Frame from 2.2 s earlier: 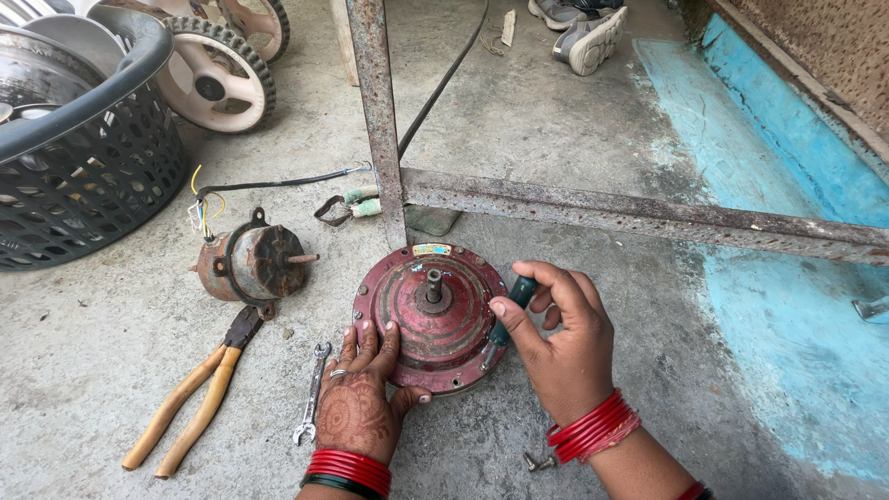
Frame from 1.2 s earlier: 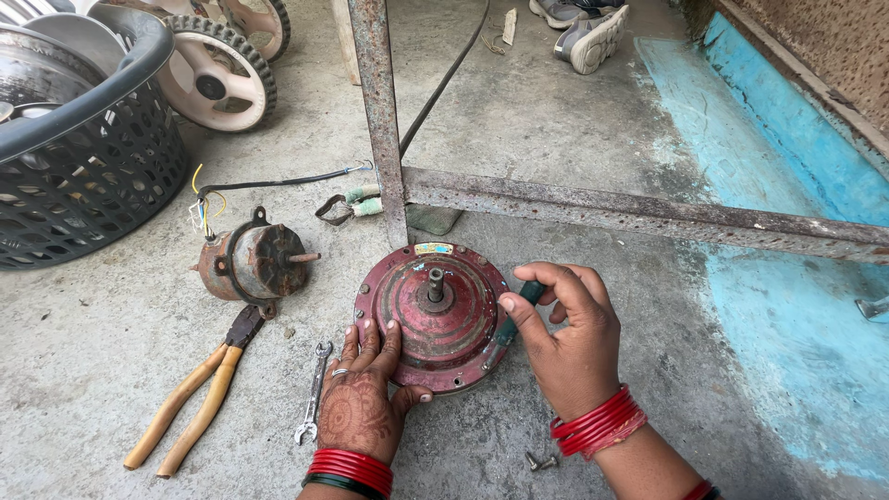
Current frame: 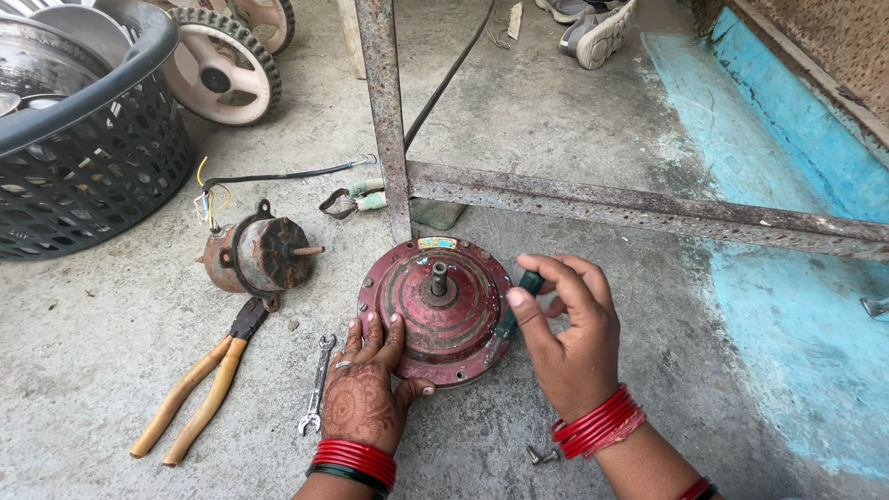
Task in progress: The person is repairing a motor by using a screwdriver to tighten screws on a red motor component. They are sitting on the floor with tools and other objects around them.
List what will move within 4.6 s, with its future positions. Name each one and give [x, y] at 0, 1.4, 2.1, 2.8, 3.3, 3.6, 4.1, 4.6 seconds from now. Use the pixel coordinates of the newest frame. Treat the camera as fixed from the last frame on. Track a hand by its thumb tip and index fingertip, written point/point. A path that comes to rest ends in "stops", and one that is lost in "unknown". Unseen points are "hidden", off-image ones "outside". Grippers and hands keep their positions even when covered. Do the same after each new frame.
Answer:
green-handled screwdriver: [511, 317] [531, 330] [528, 333] [520, 333] stops
left hand: [433, 389]/[396, 311] [424, 394]/[397, 321] [422, 425]/[409, 349] [416, 420]/[415, 354] [414, 421]/[412, 348] stops
right hand: [513, 296]/[526, 262] [549, 316]/[554, 279] [535, 324]/[547, 289] [529, 325]/[541, 290] [533, 322]/[548, 290] [532, 323]/[549, 285] [529, 317]/[545, 285] [523, 322]/[540, 282]

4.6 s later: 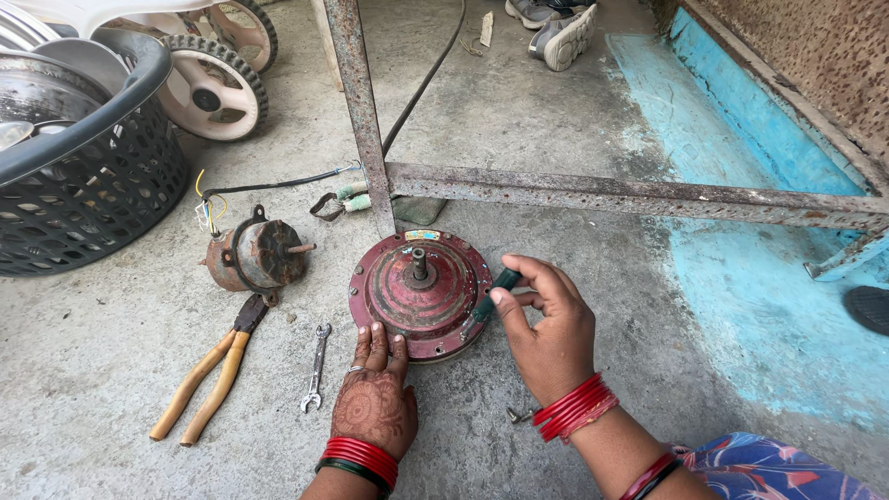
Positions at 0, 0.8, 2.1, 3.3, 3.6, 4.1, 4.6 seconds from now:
right hand: [495, 295]/[507, 259] [496, 289]/[511, 266] [501, 288]/[516, 262] [498, 294]/[506, 274] [504, 291]/[511, 264] [485, 302]/[490, 268] [493, 294]/[501, 262]

